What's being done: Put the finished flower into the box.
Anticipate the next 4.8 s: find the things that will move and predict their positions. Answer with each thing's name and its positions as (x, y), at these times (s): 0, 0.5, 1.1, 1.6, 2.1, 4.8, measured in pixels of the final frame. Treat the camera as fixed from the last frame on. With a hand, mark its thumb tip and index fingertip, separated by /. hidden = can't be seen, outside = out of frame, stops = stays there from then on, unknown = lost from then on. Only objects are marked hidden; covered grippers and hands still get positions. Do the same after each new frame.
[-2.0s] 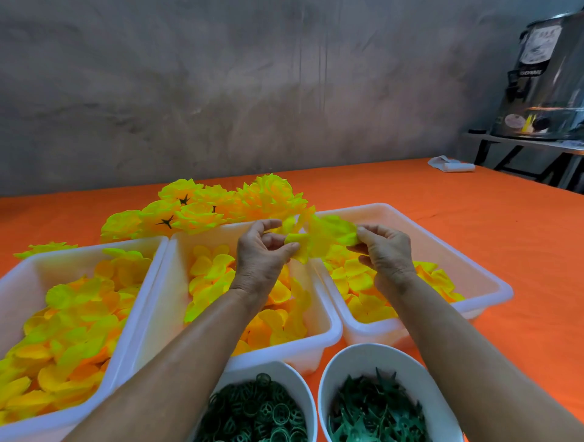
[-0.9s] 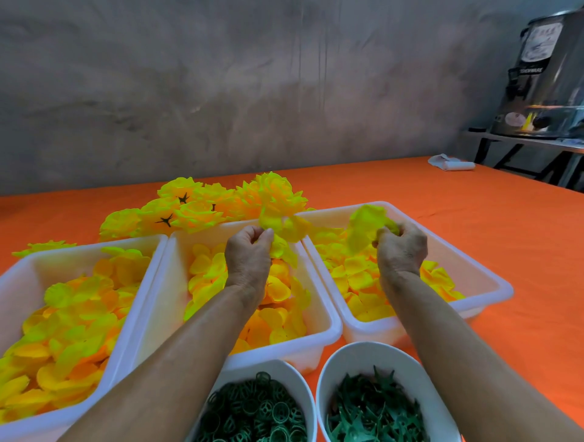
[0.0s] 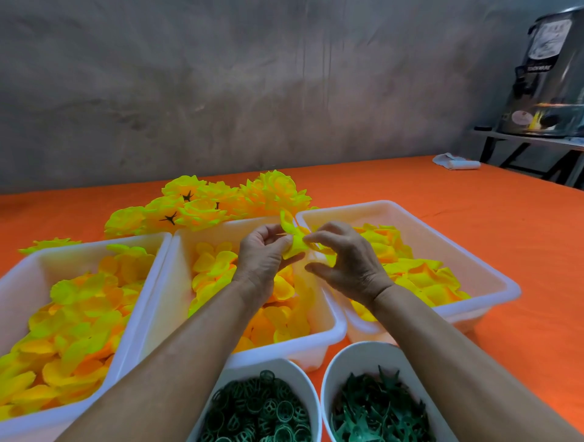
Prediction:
yellow fabric petal piece: (296, 236) (324, 222) (333, 223) (324, 229) (318, 224) (386, 206)
left hand: (294, 236)/(292, 226) (285, 214)/(303, 218) (307, 233)/(310, 233) (324, 252)/(320, 248) (296, 233)/(289, 232) (358, 264)/(364, 257)
right hand: (307, 266)/(305, 242) (321, 239)/(331, 245) (321, 231)/(356, 243) (315, 240)/(342, 250) (333, 236)/(347, 234) (375, 210)/(374, 221)

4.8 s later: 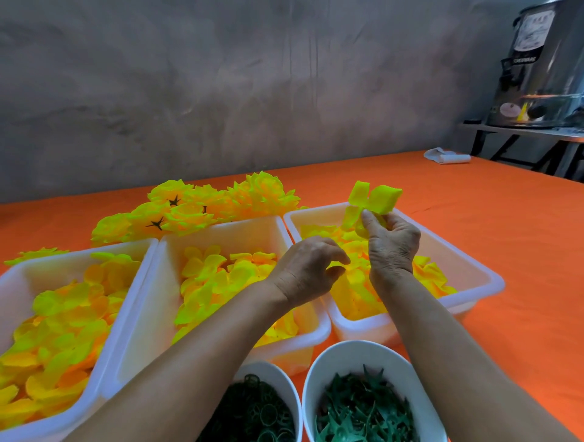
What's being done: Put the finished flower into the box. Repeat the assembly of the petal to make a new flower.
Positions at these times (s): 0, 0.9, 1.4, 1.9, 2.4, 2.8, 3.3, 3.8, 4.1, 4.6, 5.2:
yellow fabric petal piece: (370, 203) (363, 230) (382, 243) hidden hidden hidden hidden hidden hidden hidden hidden
left hand: (343, 263)/(349, 256) (245, 295)/(250, 287) (232, 321)/(237, 316) (223, 317)/(225, 325) (210, 309)/(209, 310) (112, 434)/(115, 424) outside/(122, 424) outside outside outside (20, 408)/outside
right hand: (359, 208)/(358, 219) (373, 235)/(367, 235) (382, 258)/(392, 253) (404, 261)/(405, 255) (358, 257)/(362, 256) (178, 364)/(180, 372) outside outside outside outside outside

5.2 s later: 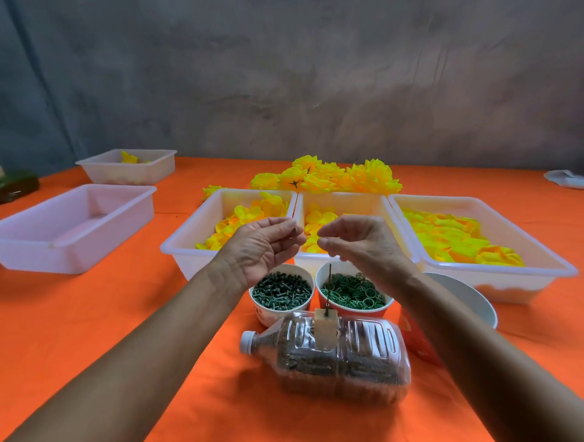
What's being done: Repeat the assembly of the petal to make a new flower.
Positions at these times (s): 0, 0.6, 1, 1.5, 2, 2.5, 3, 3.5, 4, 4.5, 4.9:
small dark green plastic stem piece: (302, 233) (321, 210) (347, 230) (334, 254) (330, 256) (330, 257) (330, 262) (328, 263) (329, 274) hidden hidden
left hand: (296, 223)/(293, 221) (321, 206)/(322, 212) (319, 259)/(320, 252) (345, 268)/(336, 272) (338, 269)/(334, 271) (336, 267)/(332, 271) (337, 267)/(333, 271) (338, 264)/(331, 269) (333, 280)/(333, 282) (334, 291)/(331, 293) (332, 287)/(327, 294)
right hand: (315, 242)/(317, 236) (316, 216)/(315, 205) (345, 234)/(338, 235) (337, 261)/(328, 258) (332, 263)/(326, 262) (332, 261)/(327, 266) (330, 263)/(329, 268) (324, 260)/(331, 270) (326, 280)/(331, 287) (323, 302)/(326, 307) (320, 304)/(322, 308)

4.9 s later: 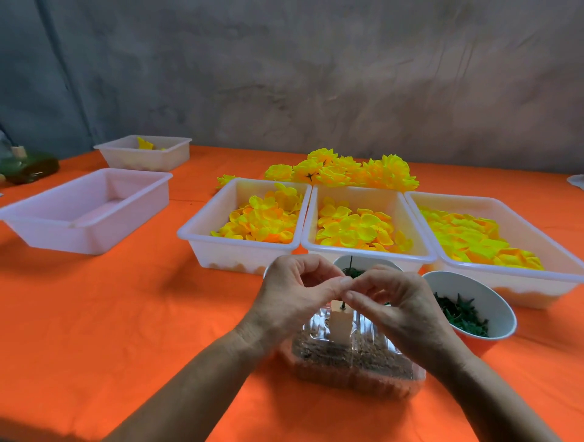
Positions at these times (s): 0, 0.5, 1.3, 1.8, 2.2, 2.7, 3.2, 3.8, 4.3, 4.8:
small yellow four-lobed petal: hidden hidden (281, 195) (320, 198) (358, 198) (366, 223) (364, 232) (360, 223) (359, 219) (353, 227)
left hand: (352, 279)/(347, 286) (267, 222)/(270, 224) (267, 202)/(268, 191) (315, 204)/(310, 177) (347, 210)/(343, 169) (354, 226)/(352, 215) (355, 222)/(354, 218) (345, 213)/(351, 198) (363, 221)/(352, 220) (354, 226)/(349, 228)
right hand: (339, 296)/(341, 300) (341, 299)/(347, 307) (340, 297)/(344, 304) (345, 302)/(339, 299) (371, 221)/(365, 216) (372, 224)/(375, 225) (384, 223)/(387, 231) (379, 224)/(379, 198) (369, 221)/(377, 189) (359, 232)/(352, 208)

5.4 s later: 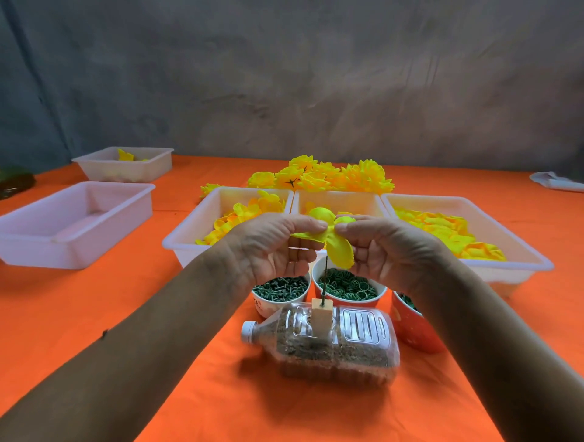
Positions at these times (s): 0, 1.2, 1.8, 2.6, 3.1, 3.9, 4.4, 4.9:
small yellow four-lobed petal: (329, 233) (322, 255) (324, 255) (326, 258) stops
left hand: (328, 230)/(324, 235) (317, 254)/(324, 259) (325, 260)/(323, 258) (328, 263)/(326, 263) (326, 265)/(325, 262) (327, 260)/(327, 257) (326, 260)/(327, 262) (328, 261)/(332, 258)
right hand: (330, 232)/(329, 223) (322, 256)/(319, 242) (324, 254)/(318, 241) (323, 260)/(319, 246) (322, 262)/(318, 245) (325, 266)/(320, 247) (333, 265)/(317, 253) (325, 264)/(318, 246)

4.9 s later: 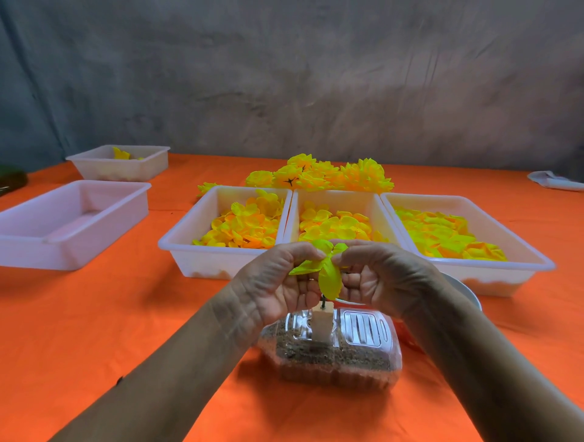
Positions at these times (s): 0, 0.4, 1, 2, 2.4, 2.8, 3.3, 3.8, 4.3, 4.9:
small yellow four-lobed petal: (327, 263) (329, 260) (331, 243) (329, 249) (332, 251) (330, 250) (328, 259) (332, 280) (332, 296) (329, 305)
left hand: (329, 263)/(333, 259) (323, 259)/(326, 256) (325, 241)/(325, 247) (333, 267)/(330, 268) (332, 263)/(330, 265) (336, 262)/(330, 265) (335, 265)/(322, 263) (320, 266)/(321, 254) (318, 284)/(317, 286) (306, 309)/(314, 299)
right hand: (325, 266)/(319, 247) (333, 263)/(323, 246) (330, 242)/(327, 230) (335, 258)/(327, 250) (338, 259)/(328, 253) (338, 257)/(328, 253) (334, 261)/(323, 260) (331, 280)/(325, 272) (332, 293)/(328, 290) (341, 308)/(327, 296)

